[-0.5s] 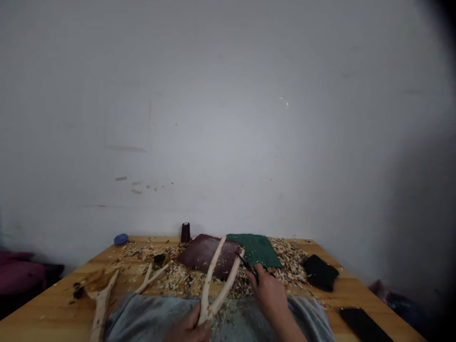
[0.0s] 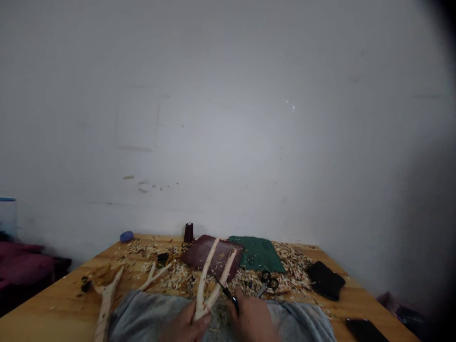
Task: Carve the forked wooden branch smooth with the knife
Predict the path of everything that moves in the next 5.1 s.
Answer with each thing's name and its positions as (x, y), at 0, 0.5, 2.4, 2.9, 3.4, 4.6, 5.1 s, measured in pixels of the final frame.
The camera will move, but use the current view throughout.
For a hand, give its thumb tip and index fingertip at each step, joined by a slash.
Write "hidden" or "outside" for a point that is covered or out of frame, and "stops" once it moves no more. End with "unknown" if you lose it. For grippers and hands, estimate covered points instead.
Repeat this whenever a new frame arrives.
knife with blue and black handle: (233, 299) (229, 300) hidden (258, 273) (224, 313) (228, 305) (242, 291)

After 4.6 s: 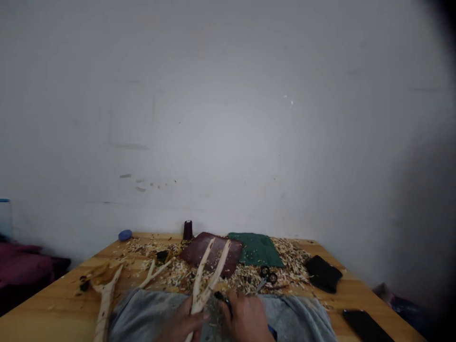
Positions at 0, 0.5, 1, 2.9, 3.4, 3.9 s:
pale forked wooden branch with long prongs: (198, 303) (202, 305) (206, 307) (209, 320) (207, 320) (211, 307)
knife with blue and black handle: (227, 301) (242, 287) (245, 283) (258, 275) (228, 309) (253, 278)
right hand: (226, 304)/(228, 303) (243, 286)/(242, 286) (244, 285)/(246, 288) (256, 279)/(260, 283) (228, 314)/(229, 314) (251, 276)/(255, 279)

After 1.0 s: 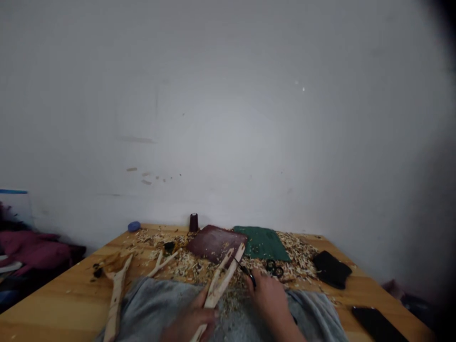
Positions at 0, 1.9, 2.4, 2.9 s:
pale forked wooden branch with long prongs: (212, 298) (215, 310) (213, 311) (217, 298)
knife with blue and black handle: (251, 276) (263, 269) (233, 300) (259, 271)
left hand: (218, 313)/(223, 291) (221, 329)/(223, 317) (221, 324)/(224, 318) (216, 315)/(215, 286)
right hand: (249, 278)/(251, 281) (261, 272)/(266, 277) (234, 305)/(235, 305) (257, 270)/(261, 273)

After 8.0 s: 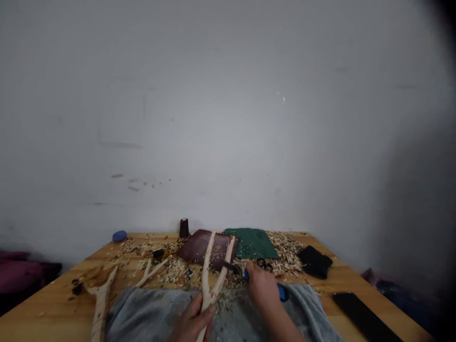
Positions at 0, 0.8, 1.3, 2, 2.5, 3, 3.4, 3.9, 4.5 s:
pale forked wooden branch with long prongs: (208, 301) (211, 304) (214, 309) (213, 304) (208, 300) (207, 297) (208, 298) (210, 301) (211, 302)
knife with blue and black handle: (246, 275) (243, 278) (248, 275) (260, 267) (253, 272) (245, 280) (237, 287) stops
left hand: (217, 302)/(217, 305) (220, 312)/(219, 308) (221, 317)/(221, 309) (220, 311)/(221, 307) (213, 301)/(216, 305) (217, 300)/(213, 306) (218, 302)/(216, 304) (221, 307)/(219, 306) (219, 308)/(219, 306)
right hand: (254, 278)/(248, 274) (253, 279)/(247, 277) (257, 275)/(251, 273) (264, 270)/(261, 267) (258, 275)/(254, 270) (253, 281)/(247, 278) (248, 287)/(240, 284) stops

